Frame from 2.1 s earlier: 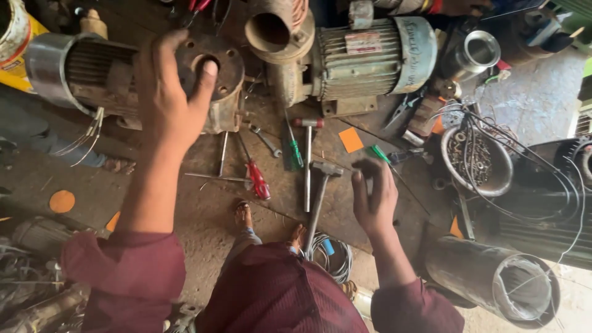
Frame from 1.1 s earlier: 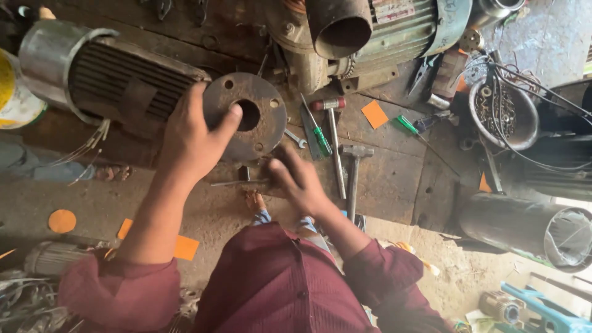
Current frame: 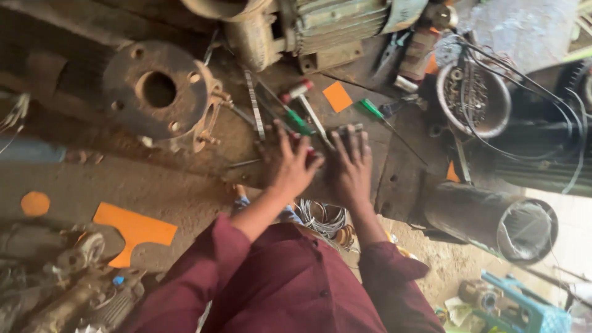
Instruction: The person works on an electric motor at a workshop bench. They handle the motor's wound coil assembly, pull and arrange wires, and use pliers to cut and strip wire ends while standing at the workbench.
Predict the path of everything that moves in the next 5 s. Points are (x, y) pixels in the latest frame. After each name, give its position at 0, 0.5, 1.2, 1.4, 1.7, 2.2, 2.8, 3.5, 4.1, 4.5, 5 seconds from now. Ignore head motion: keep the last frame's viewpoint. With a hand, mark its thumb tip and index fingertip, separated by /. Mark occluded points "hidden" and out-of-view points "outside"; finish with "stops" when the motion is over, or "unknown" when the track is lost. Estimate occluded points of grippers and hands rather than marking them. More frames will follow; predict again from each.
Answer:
electric pump motor with round flange and steel fan cover: (79, 79) (79, 79) (81, 75) (88, 70) (168, 112) (252, 119) (242, 132) stops
red-handled screwdriver: (303, 145) (320, 152) (349, 165) stops
steel T-handle wrench: (256, 120) (279, 130) (297, 174) stops
steel hammer: (346, 134) (375, 175) stops
white motor lead wires: (14, 116) (14, 116) (14, 116) (14, 116) (14, 116) (14, 116) (14, 116) (189, 165) (197, 172) (202, 171) (202, 170)
left hand: (322, 159)/(305, 133) (313, 174)/(308, 158) outside unknown
right hand: (330, 162)/(327, 138) (322, 173)/(315, 154) (211, 118)/(231, 105) (220, 126)/(224, 117) (285, 155)/(286, 150) (388, 107)/(374, 105) (391, 146)/(379, 134) (210, 186)/(206, 182) (215, 188)/(218, 181) (220, 189)/(221, 185) (211, 186)/(214, 184)

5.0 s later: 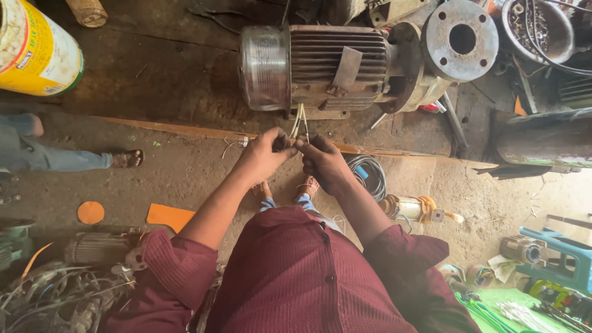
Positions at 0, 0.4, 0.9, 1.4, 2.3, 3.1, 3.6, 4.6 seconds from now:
white motor lead wires: (300, 123) (299, 116) (305, 115) (302, 109) stops
left hand: (296, 150)/(284, 145) (272, 135)/(267, 133) (305, 146)/(315, 131) (303, 129)/(316, 119) (308, 135)/(318, 128) stops
right hand: (301, 143)/(300, 142) (312, 137)/(307, 140) (327, 142)/(320, 133) (333, 140)/(322, 127) (333, 134)/(321, 141) (335, 142)/(326, 145) (333, 147)/(327, 147) (327, 141)/(323, 140)

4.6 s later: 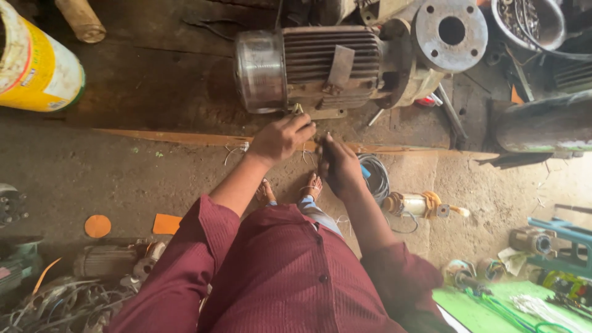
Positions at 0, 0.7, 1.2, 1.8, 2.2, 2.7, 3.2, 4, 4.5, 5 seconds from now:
white motor lead wires: (300, 111) (301, 115) (304, 119) (297, 127) (293, 122) (293, 122) (293, 122) (293, 122) (293, 122) (295, 127)
blue cylindrical capacitor: hidden (176, 48) (176, 48) (176, 48) (176, 48) (176, 48) (173, 116) (204, 87) (224, 109) (233, 118)
left hand: (303, 134)/(313, 126) (310, 138)/(310, 127) (314, 142)/(318, 147) (298, 179)/(295, 176) (209, 173)/(203, 174) (174, 16)/outside (134, 58)/(150, 67) (222, 114)/(217, 108) (272, 143)/(273, 137) (278, 149)/(283, 141)
right hand: (324, 140)/(320, 139) (348, 162)/(334, 164) (359, 207)/(358, 201) (383, 157)/(381, 150) (358, 143)/(354, 132) (327, 130)/(325, 120) (327, 135)/(326, 126) (302, 170)/(293, 166) (291, 162)/(287, 152) (286, 164)/(299, 149)

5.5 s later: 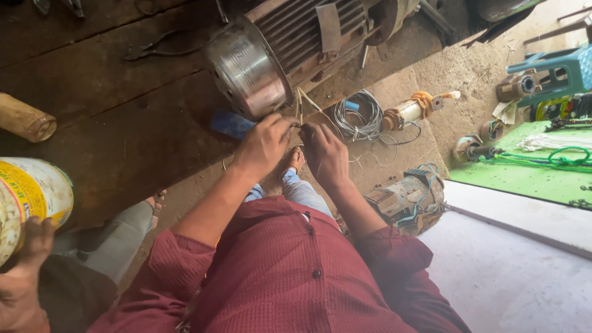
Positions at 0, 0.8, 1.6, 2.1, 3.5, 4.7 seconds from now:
left hand: (288, 134)/(296, 121) (291, 133)/(301, 120) (273, 147)/(278, 131) (275, 139)/(286, 126) (289, 137)/(291, 123) (288, 126)/(287, 130)
right hand: (303, 133)/(305, 127) (314, 127)/(308, 136) (309, 137)/(298, 126) (298, 141)/(299, 136) (305, 144)/(305, 128) (292, 159)/(300, 153)

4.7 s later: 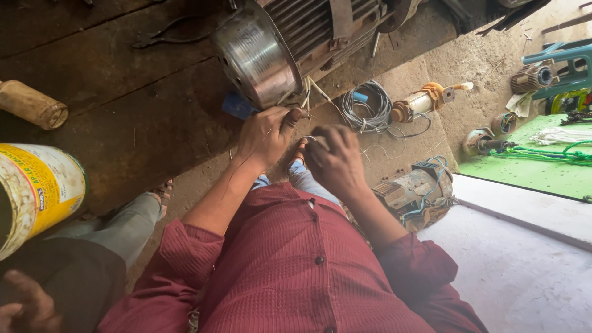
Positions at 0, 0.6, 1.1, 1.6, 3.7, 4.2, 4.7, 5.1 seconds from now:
black power cord with white plug: hidden hidden hidden hidden hidden (445, 134) (493, 140) (508, 144)
left hand: (299, 113)/(297, 117) (302, 136)/(292, 118) (309, 137)/(313, 135) (266, 150)/(266, 140) (493, 109)/(457, 85) (393, 191)/(388, 190) (344, 252)/(327, 261) (308, 289)/(314, 282)
right hand: (302, 146)/(310, 140) (290, 171)/(293, 149) (377, 150)/(378, 131) (415, 157)/(410, 139) unknown

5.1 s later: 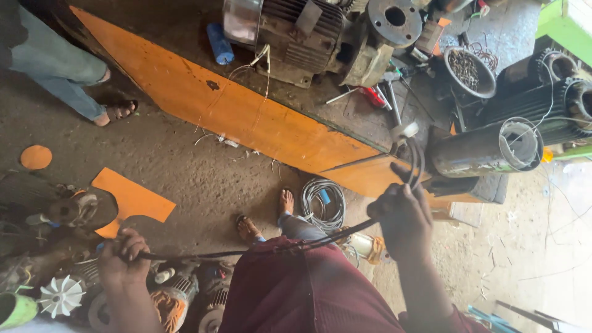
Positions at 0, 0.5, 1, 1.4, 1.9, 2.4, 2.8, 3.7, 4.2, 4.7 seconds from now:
white motor lead wires: (264, 59) (264, 59) (264, 59) (264, 59) (264, 59) (259, 57) (257, 58) (253, 50) (255, 54) (258, 57)
black power cord with white plug: (356, 227) (297, 215) (221, 117) (124, 87) (184, 54) (233, 78) (231, 89) (229, 82) (228, 75) (236, 76)
left hand: (104, 221)/(116, 219) (110, 181)/(131, 184) (231, 128)/(244, 127) (146, 103)/(105, 72) (196, 76)/(208, 67) (239, 95)/(240, 82) (223, 103)/(227, 94) (226, 100)/(225, 93) (229, 90)/(231, 85) (235, 88)/(242, 79)
right hand: (408, 186)/(396, 167) (405, 178)/(396, 171) (297, 176)/(284, 162) (283, 128)/(271, 125) (249, 99)/(248, 92) (253, 96)/(252, 93) (240, 103)/(242, 102) (240, 98)/(244, 102) (239, 102)/(243, 100) (246, 95)/(249, 98)

